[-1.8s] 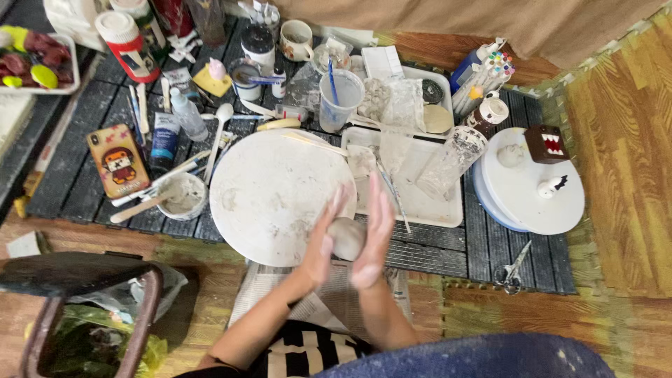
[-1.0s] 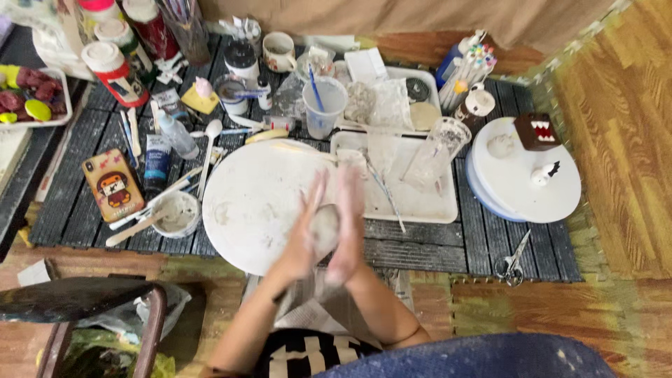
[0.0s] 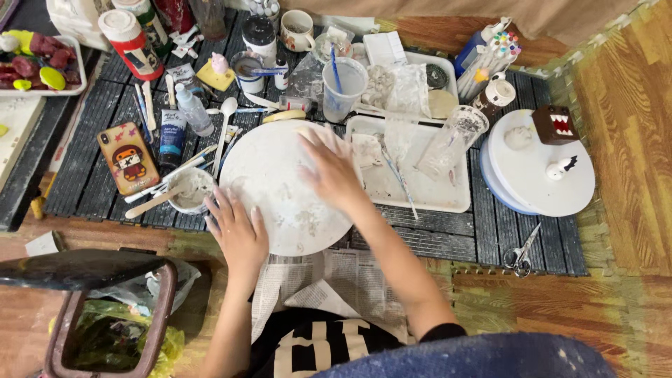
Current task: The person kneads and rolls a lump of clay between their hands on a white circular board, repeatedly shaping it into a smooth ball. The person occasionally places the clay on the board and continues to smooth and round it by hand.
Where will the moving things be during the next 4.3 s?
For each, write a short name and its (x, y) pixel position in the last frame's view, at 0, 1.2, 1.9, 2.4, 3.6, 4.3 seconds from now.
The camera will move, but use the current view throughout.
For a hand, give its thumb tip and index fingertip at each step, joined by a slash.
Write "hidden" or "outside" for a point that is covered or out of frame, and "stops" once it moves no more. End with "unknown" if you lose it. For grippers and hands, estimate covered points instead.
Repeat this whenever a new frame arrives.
grey clay ball: hidden hidden hidden hidden (319, 197) (324, 216)
left hand: (256, 212)/(230, 191) (251, 217)/(225, 194) (252, 214)/(230, 191) (251, 219)/(233, 196) (267, 234)/(243, 210) (305, 201)/(323, 194)
right hand: (299, 174)/(299, 138) (270, 170)/(269, 139) (260, 163)/(261, 138) (246, 223)/(241, 188) (309, 207)/(316, 182) (376, 207)/(376, 177)

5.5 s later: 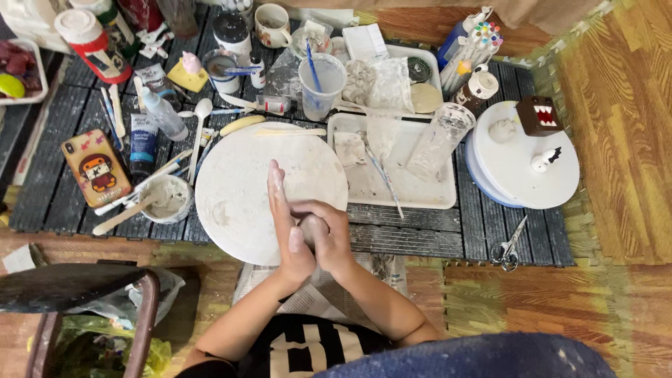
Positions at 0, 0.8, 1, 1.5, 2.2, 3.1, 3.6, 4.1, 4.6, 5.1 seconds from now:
grey clay ball: (312, 230) (319, 227) (310, 226) (325, 234) (330, 216) (296, 207) (310, 210) (312, 215) (312, 210) (319, 215)
left hand: (295, 223)/(276, 171) (294, 205)/(320, 185) (290, 202)/(319, 190) (302, 221)/(312, 204) (311, 220)/(307, 179) (314, 211)/(289, 185) (326, 215)/(303, 194) (319, 215)/(308, 191) (318, 213)/(310, 179) (320, 217)/(315, 177)
right hand: (311, 218)/(295, 203) (358, 226)/(333, 178) (375, 195)/(360, 157) (356, 202)/(310, 212) (363, 196)/(331, 201) (355, 182)/(330, 166) (330, 192)/(302, 192) (332, 196)/(309, 181) (318, 199)/(301, 202) (312, 201)/(302, 207)

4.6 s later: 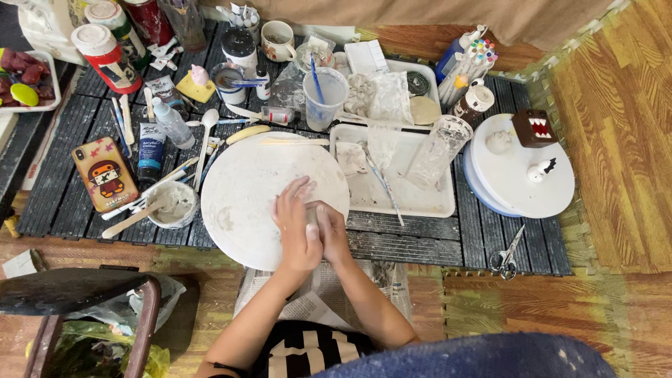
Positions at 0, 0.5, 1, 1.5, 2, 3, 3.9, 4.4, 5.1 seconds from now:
grey clay ball: (313, 217) (320, 223) (323, 211) (332, 221) (327, 243) (337, 223) (312, 235) (338, 237) (303, 233)
left hand: (319, 219)/(311, 187) (321, 223)/(316, 185) (323, 215)/(313, 182) (304, 218)/(322, 186) (316, 190)/(341, 166) (339, 229)/(325, 200) (287, 245)/(306, 183) (321, 228)/(321, 190) (282, 178)/(304, 149)
right hand: (319, 207)/(302, 210) (313, 209)/(303, 215) (353, 192)/(315, 188) (331, 215)/(322, 202) (357, 217)/(321, 203) (367, 202)/(344, 185) (333, 223)/(318, 192) (362, 239)/(374, 184) (306, 277)/(304, 182)

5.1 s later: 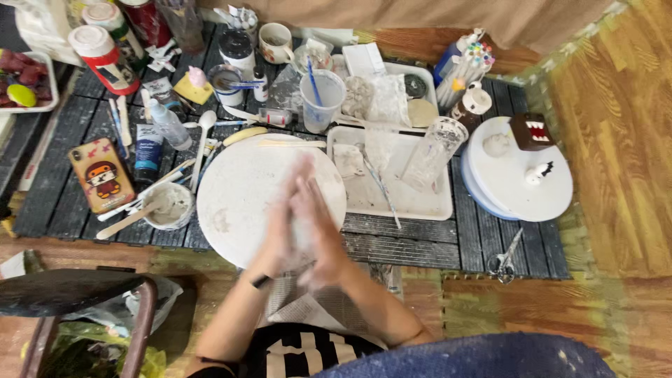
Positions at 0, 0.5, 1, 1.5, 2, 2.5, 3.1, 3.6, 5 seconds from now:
grey clay ball: (300, 233) (314, 228) (328, 219) (329, 224) (319, 210) (337, 211) (315, 221) (311, 223) (324, 228)
left hand: (280, 178)/(302, 149) (284, 220)/(312, 170) (294, 215)/(308, 169) (338, 245)/(323, 196) (326, 224)/(328, 207) (314, 215)/(298, 180) (304, 198)/(318, 195) (282, 200)/(296, 183) (296, 218)/(306, 184)
right hand: (302, 278)/(301, 183) (331, 227)/(320, 188) (348, 220)/(344, 156) (384, 194)/(364, 178) (316, 208)/(310, 185) (386, 193)/(349, 180) (394, 209)/(373, 175) (336, 213)/(316, 191) (312, 242)/(343, 190)

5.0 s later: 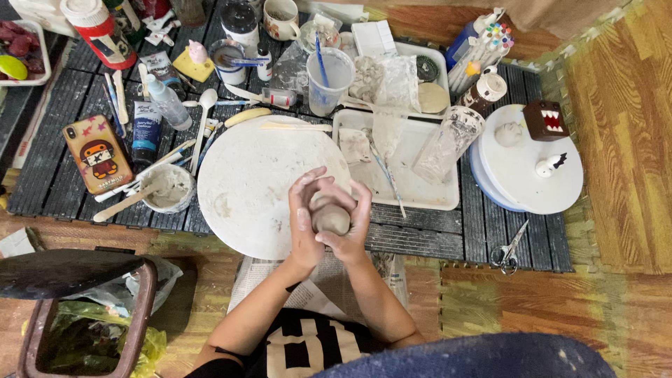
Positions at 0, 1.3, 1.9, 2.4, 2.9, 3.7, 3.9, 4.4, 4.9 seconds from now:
grey clay ball: (331, 218) hidden (336, 214) (329, 209) (326, 230) (335, 232) (348, 218) (333, 208) (316, 216)
left hand: (303, 208)/(313, 173) (350, 203)/(357, 168) (344, 227)/(339, 202) (296, 214)/(314, 178) (298, 178)/(324, 160) (308, 179)/(346, 140) (304, 211)/(348, 165) (300, 198)/(321, 161) (302, 185)/(303, 151)
right hand: (317, 232)/(350, 179) (360, 233)/(359, 174) (395, 180)/(386, 141) (357, 185)/(325, 178) (343, 231)/(344, 189) (334, 293)/(377, 215) (356, 222)/(379, 171) (353, 212)/(334, 183) (330, 204)/(327, 163)

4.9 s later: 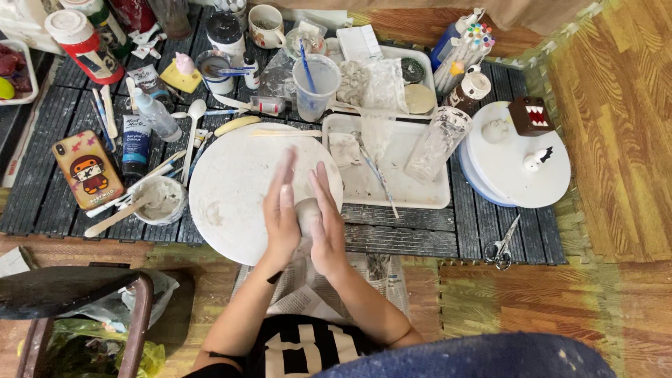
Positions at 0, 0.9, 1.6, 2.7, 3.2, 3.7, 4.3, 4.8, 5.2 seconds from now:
grey clay ball: (307, 218) (301, 209) (293, 221) (300, 220) (340, 205) (303, 214) (302, 220) (326, 228) (305, 220)
left hand: (291, 188)/(293, 155) (317, 215)/(302, 187) (247, 206)/(263, 177) (270, 189)/(306, 201) (252, 223)/(272, 164) (273, 183)/(307, 168) (289, 198)/(304, 203) (324, 212)/(333, 207) (257, 200)/(289, 181)
right hand: (319, 206)/(316, 166) (341, 195)/(319, 175) (311, 216)/(289, 205) (348, 197)/(327, 181) (364, 199)/(340, 184) (365, 198)/(357, 164) (387, 204)/(361, 157) (355, 197)/(333, 179) (323, 212)/(306, 191)

